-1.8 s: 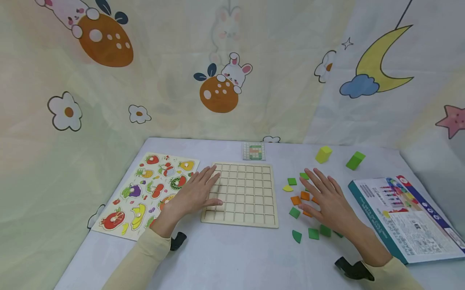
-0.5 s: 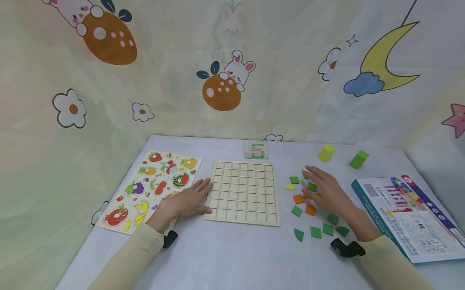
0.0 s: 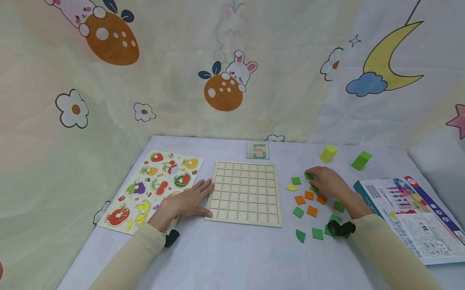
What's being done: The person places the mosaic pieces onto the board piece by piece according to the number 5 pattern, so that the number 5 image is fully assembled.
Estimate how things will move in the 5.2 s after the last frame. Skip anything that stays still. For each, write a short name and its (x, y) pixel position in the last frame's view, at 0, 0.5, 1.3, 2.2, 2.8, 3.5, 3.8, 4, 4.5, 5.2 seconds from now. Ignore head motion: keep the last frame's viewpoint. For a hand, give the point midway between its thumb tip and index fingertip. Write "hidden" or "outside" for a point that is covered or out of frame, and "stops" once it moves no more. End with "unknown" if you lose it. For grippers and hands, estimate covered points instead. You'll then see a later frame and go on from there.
light green square tile: (309, 176) (294, 172) (262, 175) stops
light green square tile: (296, 180) (296, 180) (296, 180) (296, 180) (289, 176) (254, 173) stops
right hand: (310, 178) (295, 173) (263, 175) (299, 180) (289, 177) (252, 175) (253, 175) (264, 174) (312, 181) (313, 184)

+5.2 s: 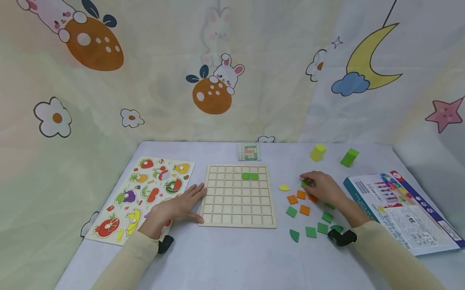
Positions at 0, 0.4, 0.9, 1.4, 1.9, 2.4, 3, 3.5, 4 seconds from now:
light green square tile: (305, 184) (270, 172) (237, 175) stops
dark green quarter-circle tile: (319, 186) (319, 186) (319, 186) (319, 186) (319, 186) (319, 184) (320, 183) (313, 179) (256, 170)
right hand: (304, 183) (270, 172) (236, 175) (235, 176) (257, 172) (308, 174) (320, 182) (311, 179) (254, 171)

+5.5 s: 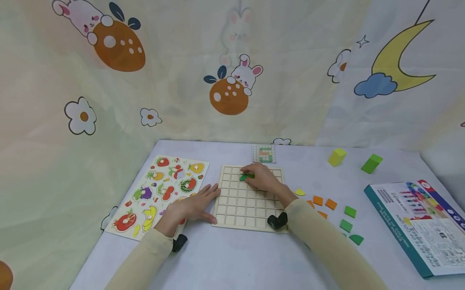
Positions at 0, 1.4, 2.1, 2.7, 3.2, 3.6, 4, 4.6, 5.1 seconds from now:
orange square tile: (318, 201) (318, 199) (309, 191) (248, 184) (243, 184) stops
orange square tile: (331, 205) (331, 205) (331, 205) (331, 205) (331, 205) (331, 205) (331, 204) (332, 202) (323, 195)
right hand: (244, 176) (319, 195) (308, 191) (246, 183) (241, 183) (250, 183) (286, 190) (329, 201) (320, 195)

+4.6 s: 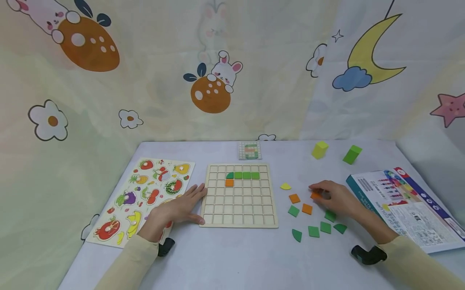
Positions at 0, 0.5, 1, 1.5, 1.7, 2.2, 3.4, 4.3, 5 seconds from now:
orange square tile: (316, 195) (308, 189) (248, 189) (229, 190) stops
orange square tile: (294, 198) (294, 198) (294, 198) (294, 198) (294, 198) (294, 198) (294, 197) (241, 190) (237, 190)
right hand: (314, 194) (305, 189) (246, 190) (225, 191) (225, 191) (240, 190) (294, 199) (238, 192) (238, 192)

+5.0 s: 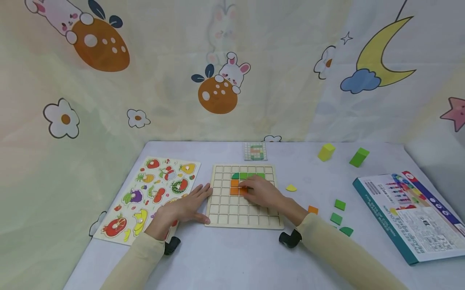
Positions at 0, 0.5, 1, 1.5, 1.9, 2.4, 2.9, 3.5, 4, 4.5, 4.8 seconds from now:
orange square tile: (313, 210) (313, 210) (313, 210) (307, 204) (274, 191) (253, 191) stops
right hand: (243, 193) (287, 199) (311, 209) (306, 204) (273, 191) (251, 192) (250, 192) (292, 186) (290, 188) stops

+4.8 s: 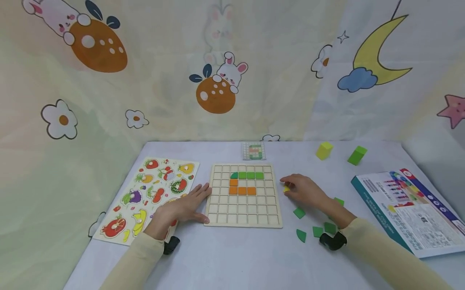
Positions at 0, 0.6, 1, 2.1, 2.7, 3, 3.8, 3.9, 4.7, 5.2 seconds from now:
yellow quarter-circle tile: (287, 189) (270, 188) (260, 191) stops
light green square tile: (339, 202) (339, 202) (339, 202) (339, 202) (338, 201) (338, 201) (283, 199) (271, 201) (233, 207) (233, 208)
right hand: (286, 189) (268, 188) (258, 191) (277, 186) (337, 199) (339, 203) (282, 200) (269, 202) (229, 209) (231, 210)

